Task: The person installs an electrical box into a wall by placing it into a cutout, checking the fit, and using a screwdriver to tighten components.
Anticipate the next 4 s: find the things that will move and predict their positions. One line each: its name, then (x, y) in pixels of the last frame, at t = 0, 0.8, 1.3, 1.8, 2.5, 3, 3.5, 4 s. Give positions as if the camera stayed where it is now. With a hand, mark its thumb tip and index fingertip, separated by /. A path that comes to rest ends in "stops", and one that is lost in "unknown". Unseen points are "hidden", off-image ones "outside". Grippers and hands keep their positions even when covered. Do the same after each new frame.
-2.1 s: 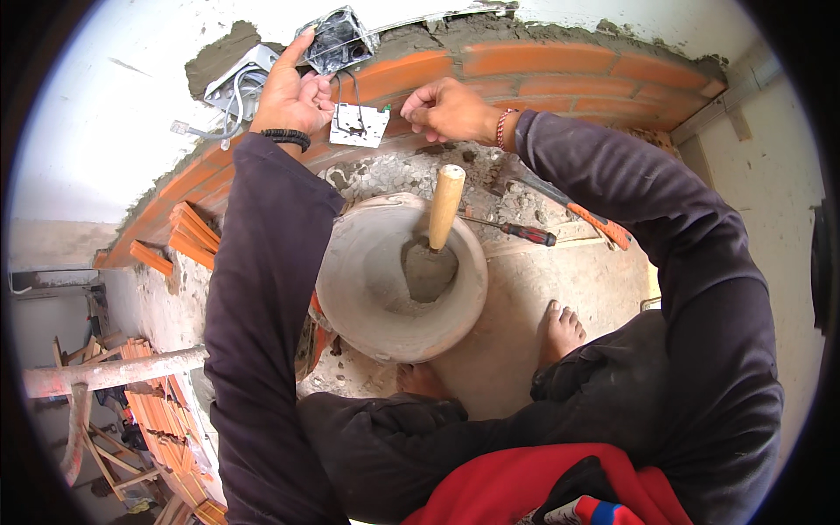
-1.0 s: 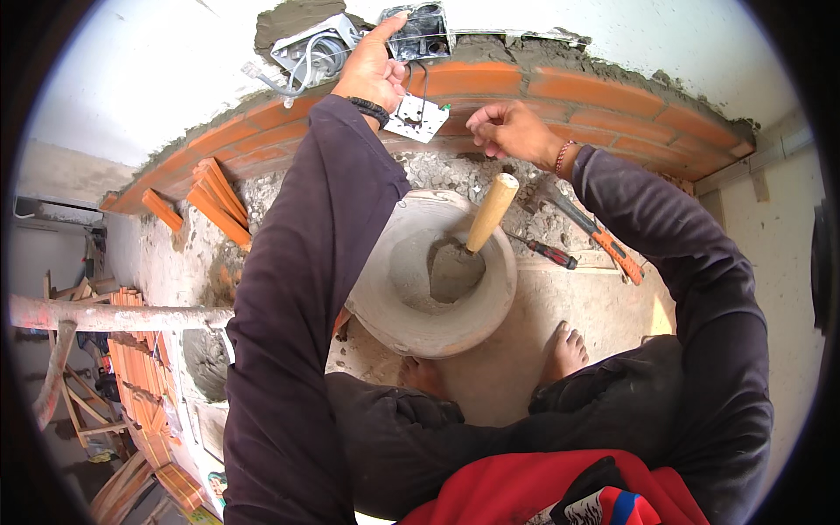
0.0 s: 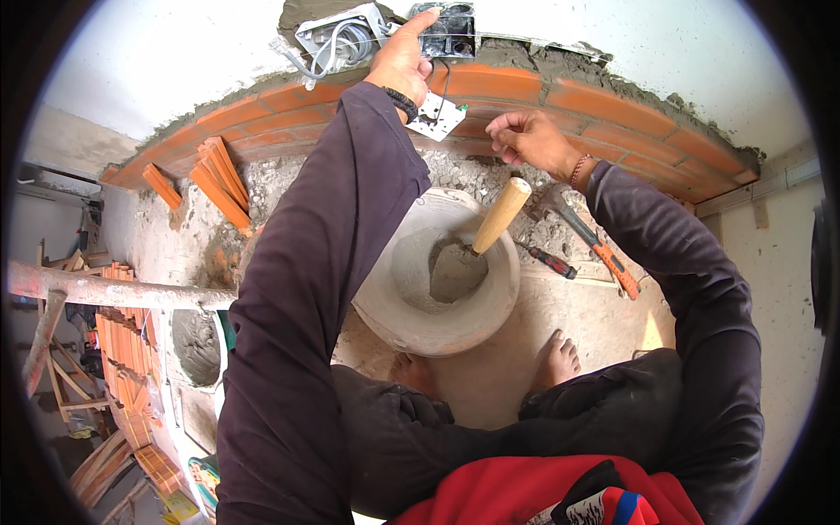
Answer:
left hand: (430, 12)/(433, 25) (435, 16)/(427, 28) (436, 15)/(429, 28) (431, 11)/(432, 27) (435, 14)/(414, 47) (433, 13)/(427, 26) (438, 15)/(421, 49) (440, 18)/(422, 50)

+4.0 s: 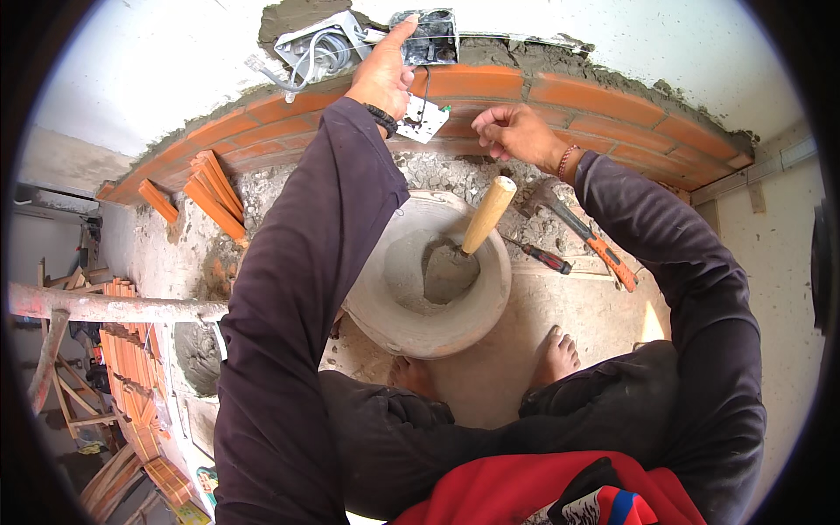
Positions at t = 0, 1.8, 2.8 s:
black mortar-stained electrical box: (429, 37) (441, 55) (435, 101)
left hand: (416, 20)/(401, 53) (385, 53)/(407, 66) (475, 145)/(439, 62)
right hand: (481, 130)/(477, 132) (471, 61)/(480, 66) (541, 133)/(536, 139)

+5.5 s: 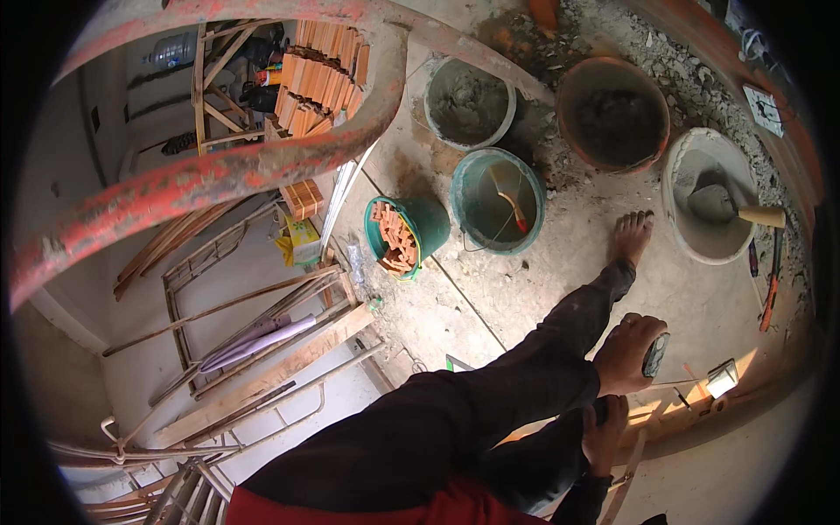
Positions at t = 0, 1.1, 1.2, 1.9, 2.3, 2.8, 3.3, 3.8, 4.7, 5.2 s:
black mortar-stained electrical box: (654, 354) (397, 347) (382, 338) (356, 308) (307, 276) (318, 276) (282, 239) (286, 225) (288, 233) (259, 246)
dark-handled hammer: hidden hidden hidden hidden hidden hidden hidden hidden (308, 227) (258, 227)
left hand: (647, 372)/(664, 331) (407, 358)/(396, 332) (391, 343)/(381, 326) (354, 302)/(359, 308) (306, 268)/(309, 277) (314, 266)/(322, 277) (275, 230)/(287, 240) (281, 218)/(290, 227) (285, 225)/(291, 234) (257, 238)/(260, 250)
right hand: (594, 408)/(614, 390) (488, 426)/(501, 415) (480, 418)/(492, 409) (447, 352)/(450, 350) (358, 246)/(367, 246) (295, 189)/(302, 187) (275, 178)/(279, 176) (298, 228)/(298, 228) (305, 226)/(305, 225) (255, 222)/(256, 221)

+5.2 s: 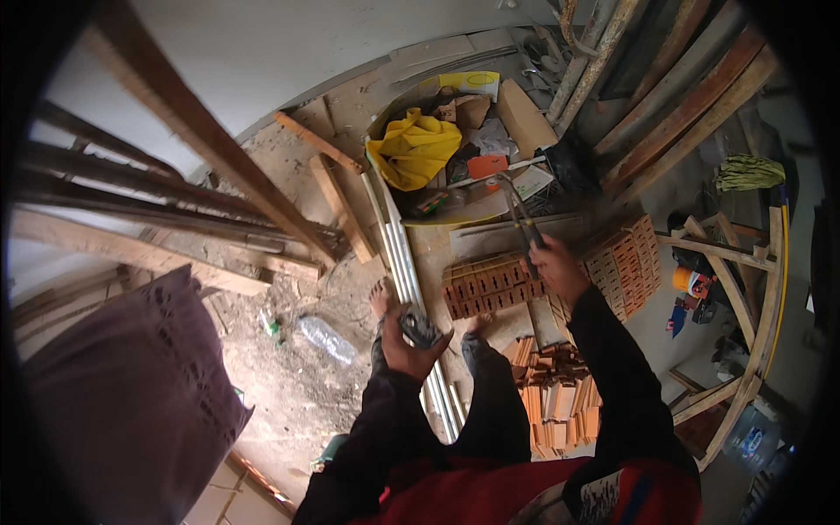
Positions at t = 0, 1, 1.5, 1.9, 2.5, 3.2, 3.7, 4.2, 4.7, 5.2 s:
black mortar-stained electrical box: (419, 329) (344, 393) (373, 478) (416, 488) (424, 495) (380, 494) (293, 506) (291, 518) (296, 520) (298, 509)
dark-handled hammer: (521, 220) (541, 340) hidden hidden hidden hidden hidden hidden hidden hidden
left hand: (447, 335)/(408, 307) (377, 409)/(336, 380) (392, 471)/(371, 471) (431, 481)/(413, 486) (425, 488)/(421, 495) (370, 490)/(381, 492) (283, 502)/(296, 505) (283, 515)/(294, 517) (290, 517)/(298, 520) (293, 507)/(298, 509)
right hand: (533, 253)/(535, 254) (533, 365)/(534, 370) (486, 204)/(490, 196) (489, 231)/(490, 229) (475, 331)/(477, 331) (322, 403)/(326, 401) (234, 398)/(235, 395) (235, 437)/(235, 433) (265, 484)/(264, 480) (271, 481)/(269, 479)

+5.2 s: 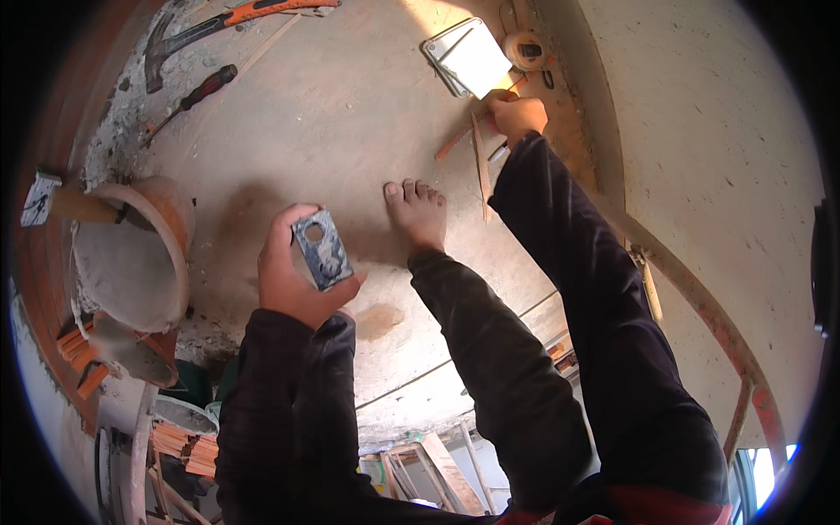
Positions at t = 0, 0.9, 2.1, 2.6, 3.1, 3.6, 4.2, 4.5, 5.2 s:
black mortar-stained electrical box: (322, 249) (249, 67) (316, 122) (322, 116) (316, 113) (317, 110) (316, 105) (314, 103) (308, 98)
orange hacksaw blade: (475, 121) (398, 34) (363, 121) (371, 133) (363, 140) (361, 134) (356, 133) (357, 134) (350, 130)
left hand: (355, 272)/(318, 215) (300, 138)/(281, 5) (288, 132)/(309, 72) (322, 137)/(317, 94) (327, 122)/(304, 94) (331, 118)/(305, 98) (324, 109)/(301, 97) (323, 105)/(297, 95) (306, 93)/(285, 88)
right hand: (497, 104)/(503, 112) (421, 124)/(408, 126) (387, 134)/(366, 136) (380, 140)/(380, 153) (370, 144)/(373, 157) (365, 135)/(371, 152) (362, 133)/(365, 151) (357, 131)/(360, 148) (357, 129)/(362, 146)

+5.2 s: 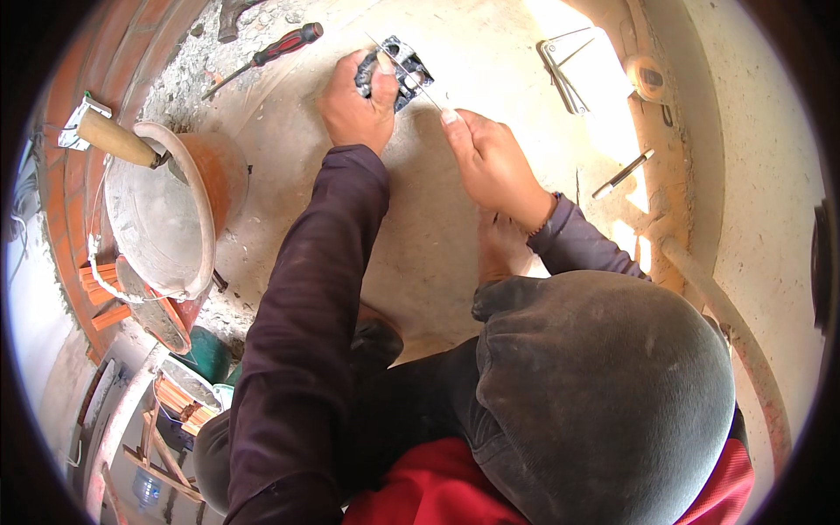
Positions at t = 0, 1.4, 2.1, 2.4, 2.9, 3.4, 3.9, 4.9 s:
black mortar-stained electrical box: (395, 72) (429, 88) (429, 87) (428, 88) (432, 83) (427, 87) (436, 87) (430, 77)
orange hacksaw blade: (444, 114) (459, 115) (458, 117) (455, 116) (456, 107) (456, 112) (466, 121) (453, 104)
left hand: (394, 63)/(369, 57) (412, 73)/(410, 76) (410, 79)/(409, 73) stops
right hand: (451, 116)/(452, 142) (452, 107)/(454, 133) (451, 103)/(451, 132) (452, 103)/(450, 132) (446, 92)/(454, 126) (446, 85)/(451, 123) (454, 99)/(464, 129) (438, 90)/(445, 115)

